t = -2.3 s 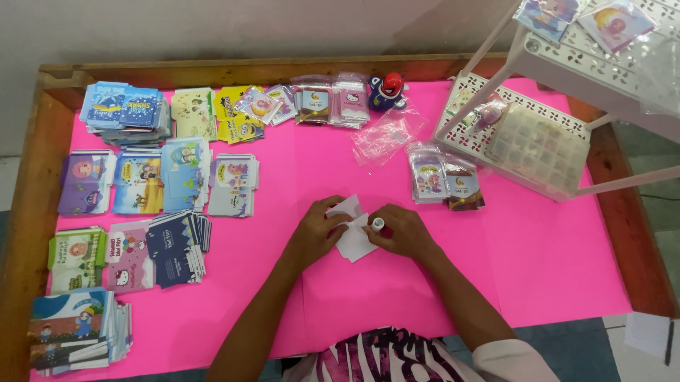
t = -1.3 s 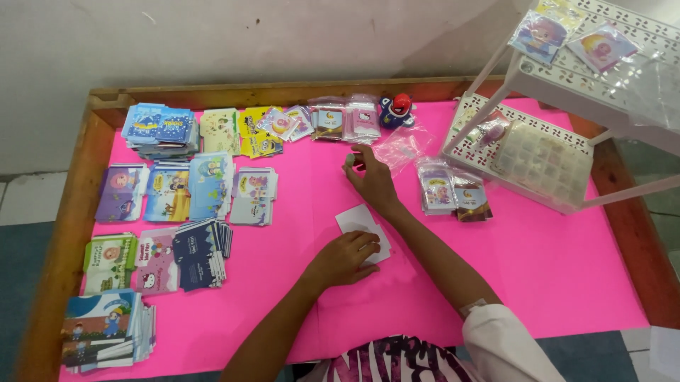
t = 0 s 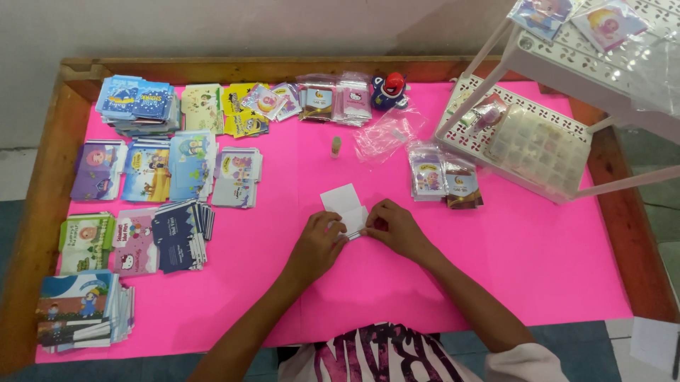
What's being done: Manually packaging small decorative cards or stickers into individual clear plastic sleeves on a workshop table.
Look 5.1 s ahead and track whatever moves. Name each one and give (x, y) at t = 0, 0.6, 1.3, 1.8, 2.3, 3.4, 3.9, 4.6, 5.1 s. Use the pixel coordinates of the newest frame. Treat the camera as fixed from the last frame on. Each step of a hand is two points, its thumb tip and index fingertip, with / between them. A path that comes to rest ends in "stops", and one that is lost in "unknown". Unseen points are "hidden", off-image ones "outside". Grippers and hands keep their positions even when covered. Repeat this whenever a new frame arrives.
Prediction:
white folded card with cartoon print: (346, 211) (344, 212) (342, 211) (343, 212) (345, 214) (343, 213) (345, 213) (349, 236) (349, 238)
left hand: (346, 236)/(342, 232) (345, 246)/(345, 247) (339, 254)/(342, 249) (344, 253)/(344, 250) (344, 256)/(343, 248) (341, 256)/(340, 252) (348, 253)/(354, 235) (345, 220)/(347, 210) (345, 222)/(346, 221)
right hand: (365, 232)/(369, 225) (356, 241)/(355, 235) (349, 240)/(357, 236) (362, 235)/(366, 234) (379, 229)/(381, 228) (362, 235)/(366, 233) (374, 228)/(374, 222) (364, 225)/(359, 212) (366, 225)/(358, 212)

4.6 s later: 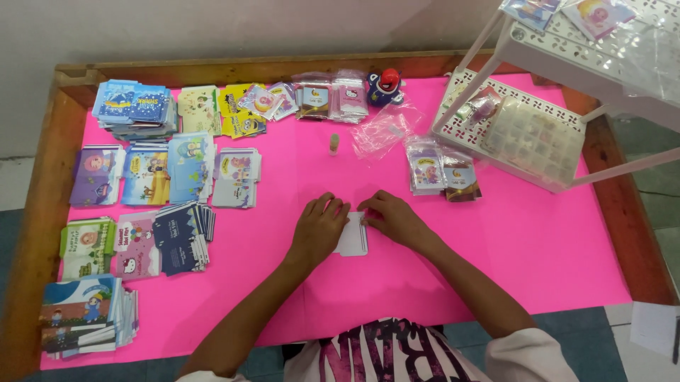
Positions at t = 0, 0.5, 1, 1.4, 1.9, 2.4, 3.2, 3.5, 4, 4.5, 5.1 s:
left hand: (346, 216)/(348, 206) (346, 219)/(347, 218) (341, 227)/(344, 223) (345, 238)/(346, 225) (344, 241)/(344, 226) (352, 244)/(346, 221) (356, 250)/(347, 221) (354, 250)/(346, 224) (358, 247)/(346, 221) (356, 227)/(348, 212) (351, 217)/(345, 204)
right hand: (365, 221)/(360, 208) (367, 221)/(358, 208) (375, 229)/(364, 221) (363, 217)/(364, 213) (348, 216)/(357, 219) (353, 216)/(363, 219) (370, 211)/(378, 216) (348, 216)/(358, 218) (362, 215)/(368, 216) (370, 214)/(377, 214) (360, 221)/(359, 211)

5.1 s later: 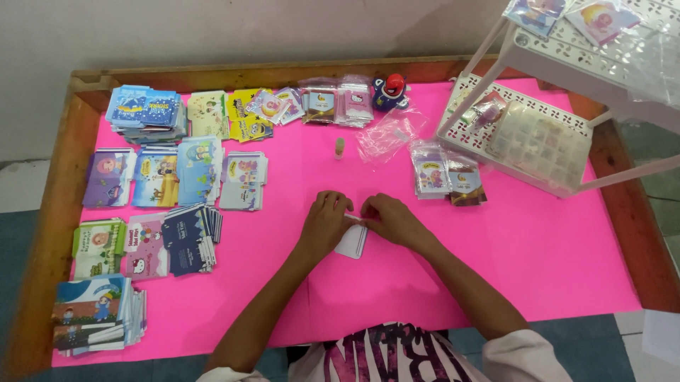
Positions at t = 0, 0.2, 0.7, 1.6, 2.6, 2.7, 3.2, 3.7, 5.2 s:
white folded card with cartoon print: (350, 238) (348, 236) (347, 235) (342, 218) (344, 215) (345, 214) (348, 199) (349, 193) (357, 196)
left hand: (356, 220)/(350, 207) (349, 210)/(341, 199) (344, 212)/(339, 209) (342, 207)/(318, 173) (326, 200)/(340, 200) (336, 205)/(340, 201) (343, 205)/(330, 184) (339, 202)/(334, 191) (348, 206)/(352, 210)
right hand: (365, 224)/(363, 214) (364, 224)/(364, 218) (358, 224)/(357, 214) (359, 211)/(357, 207) (367, 206)/(361, 198) (370, 203)/(362, 198) (369, 196)/(366, 197) (360, 204)/(360, 204) (353, 215)/(364, 216)

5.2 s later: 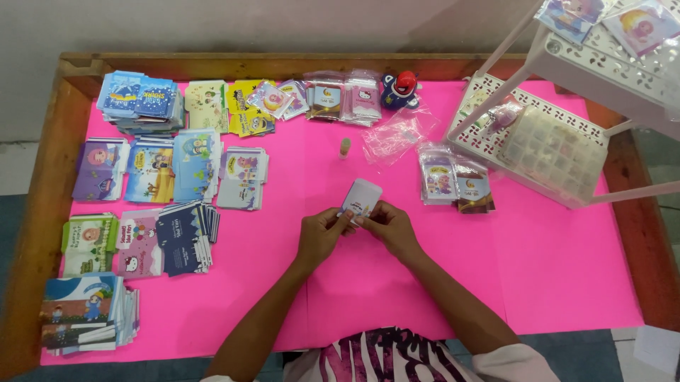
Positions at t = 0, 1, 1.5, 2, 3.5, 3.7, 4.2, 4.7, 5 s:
white folded card with cartoon print: (360, 202) (360, 206) (359, 202) (358, 195) (368, 209) (371, 208) (359, 221) stops
pile of clear plastic sleeves: (397, 137) (397, 137) (397, 137) (397, 137) (397, 137) (397, 137) (397, 137) (392, 149) (389, 149)
left hand: (350, 212)/(355, 216) (352, 218)/(352, 225) (352, 213)/(353, 221) (359, 217)/(359, 221) (347, 219)/(343, 222) (362, 230)/(349, 202) (352, 226)/(348, 199) (354, 218)/(340, 201) (352, 216)/(346, 202)
right hand: (355, 220)/(366, 222) (385, 196)/(384, 198) (359, 219)/(363, 218) (359, 216)/(360, 215) (367, 206)/(371, 203) (371, 210)/(371, 203) (373, 188)/(370, 172) (371, 193)/(372, 189) (380, 189)/(381, 182)

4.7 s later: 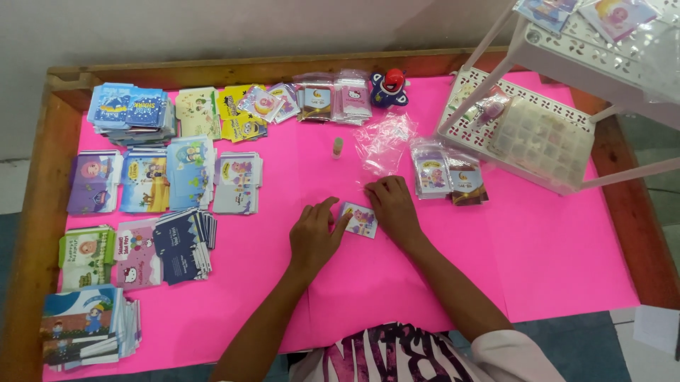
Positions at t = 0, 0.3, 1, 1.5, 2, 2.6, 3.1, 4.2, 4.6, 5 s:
pile of clear plastic sleeves: (385, 146) (382, 146) (382, 144) (382, 143) (381, 137) (380, 138) (387, 130) (410, 113) stops
single clear plastic sleeve: hidden hidden (361, 188) (359, 195) (352, 196) (350, 196) (349, 196) (353, 201) (358, 197) (338, 192)
left hand: (351, 216)/(337, 200) (350, 214)/(343, 200) (338, 208)/(340, 202) (357, 228)/(357, 215) (354, 225)/(351, 226) (353, 225)/(349, 226) (353, 226)/(349, 228) (353, 222)/(352, 220) (353, 217)/(332, 191) (329, 203)/(326, 196)
right hand: (366, 191)/(368, 186) (376, 186)/(376, 179) (374, 181)/(367, 170) (372, 176)/(368, 159) (352, 162)/(372, 146) (351, 158)/(382, 151) (353, 150)/(372, 143) (354, 194)/(368, 188) (364, 205)/(372, 179) (362, 211)/(363, 192)

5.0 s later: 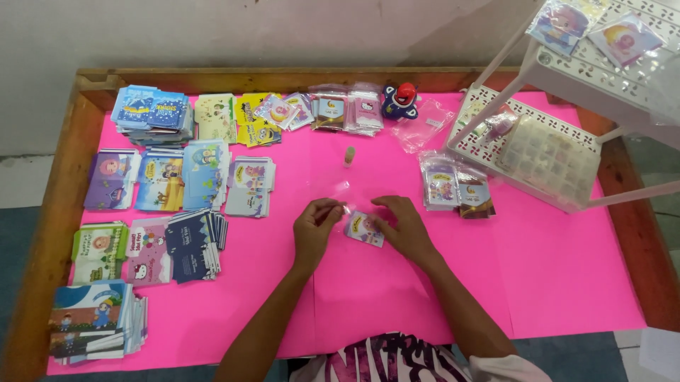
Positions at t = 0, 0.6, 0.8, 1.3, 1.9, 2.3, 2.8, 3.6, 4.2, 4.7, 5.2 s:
white folded card with cartoon print: (365, 229) (367, 231) (368, 233) (362, 242) (368, 243) (367, 228) (364, 221) (360, 222) (360, 227) (351, 220) (350, 210)
single clear plastic sleeve: (350, 199) (329, 200) (326, 197) (328, 198) (328, 203) (327, 202) (328, 201) (326, 198) (332, 201) (321, 192) (340, 207)
left hand: (340, 210)/(337, 202) (332, 205)/(332, 196) (332, 204)/(331, 195) (336, 206)/(331, 200) (333, 204)/(329, 199) (328, 202)/(324, 199) (326, 202)/(322, 199) (339, 206)/(334, 200) (348, 211)/(344, 199) (345, 207)/(334, 193) (354, 214)/(345, 204)
right hand: (371, 219)/(373, 200) (362, 239)/(366, 207) (363, 237)/(365, 207) (350, 252)/(348, 228) (361, 254)/(362, 230) (363, 229)/(363, 218) (368, 222)/(365, 207) (363, 224)/(360, 211) (362, 224)/(358, 219) (357, 228)/(354, 226) (365, 224)/(361, 212)

